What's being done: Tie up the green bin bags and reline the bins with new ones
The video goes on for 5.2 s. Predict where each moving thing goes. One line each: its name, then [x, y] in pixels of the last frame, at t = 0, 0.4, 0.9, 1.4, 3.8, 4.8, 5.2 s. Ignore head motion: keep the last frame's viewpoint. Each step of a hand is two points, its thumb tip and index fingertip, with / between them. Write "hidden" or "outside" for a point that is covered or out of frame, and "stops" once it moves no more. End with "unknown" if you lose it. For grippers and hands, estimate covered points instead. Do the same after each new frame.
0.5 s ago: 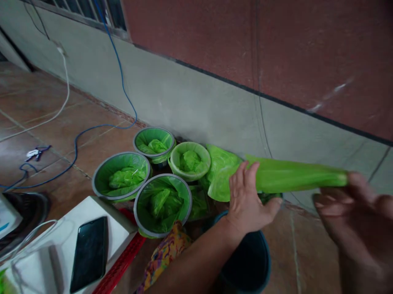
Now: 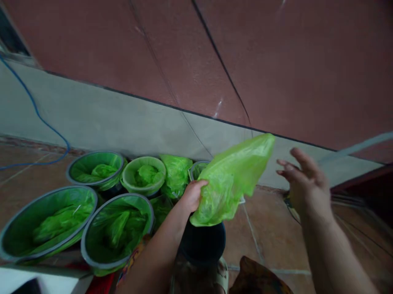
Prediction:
new green bin bag: [230, 180] [216, 192] [235, 212] [238, 219] [207, 234] [213, 267] [215, 276]
right hand: [282, 169]/[288, 151] [225, 214]/[222, 202] [262, 200]/[258, 195] [253, 201]/[249, 196] outside/[228, 292] outside outside

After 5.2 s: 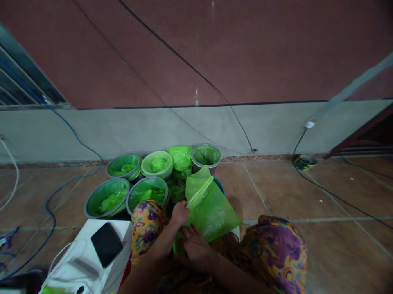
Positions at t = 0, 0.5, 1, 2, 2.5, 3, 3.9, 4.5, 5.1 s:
new green bin bag: [208, 208] [181, 221] [164, 236] [177, 208] [163, 219] [176, 209] [186, 175] [188, 185] [185, 214]
left hand: [187, 211]/[189, 211] [150, 220]/[150, 212] [126, 240]/[129, 229] [141, 200]/[139, 187] [123, 215]/[121, 204] [127, 205]/[122, 192] [142, 189]/[143, 176] [132, 190]/[130, 190] [127, 187]/[124, 190]
right hand: [176, 256]/[178, 246] [204, 191]/[210, 185] unknown

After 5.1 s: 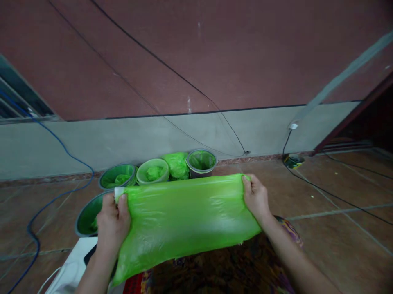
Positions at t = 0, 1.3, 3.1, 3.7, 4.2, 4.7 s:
new green bin bag: [186, 220] [175, 232] [175, 242] [180, 228] [188, 219] [193, 199]
left hand: [125, 198]/[122, 201] [144, 222]/[143, 222] [148, 241]/[158, 236] [140, 243]/[143, 237] unknown
right hand: [243, 178]/[239, 181] [201, 203]/[200, 208] [205, 239]/[204, 239] [219, 213]/[216, 210] [238, 208]/[238, 207] [217, 207]/[210, 201]

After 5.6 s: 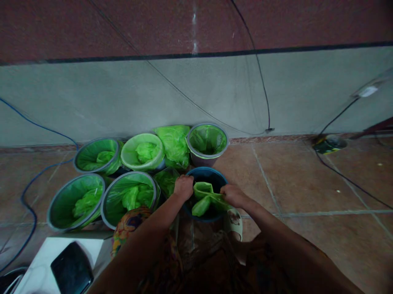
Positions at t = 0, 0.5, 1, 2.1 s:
new green bin bag: [206, 199] [208, 194] [209, 193] [204, 191]
left hand: [190, 186]/[193, 184] [204, 186]/[195, 190] [205, 229]/[201, 228] [174, 184]/[174, 182]
right hand: [223, 198]/[221, 201] [218, 202]/[218, 203] [221, 181]/[219, 183] [243, 187]/[241, 186]

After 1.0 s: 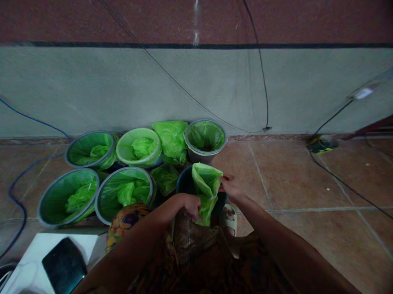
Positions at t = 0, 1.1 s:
left hand: [201, 225]/[197, 224] [171, 180]/[171, 178]
right hand: [218, 178]/[216, 180] [240, 185]/[238, 183]

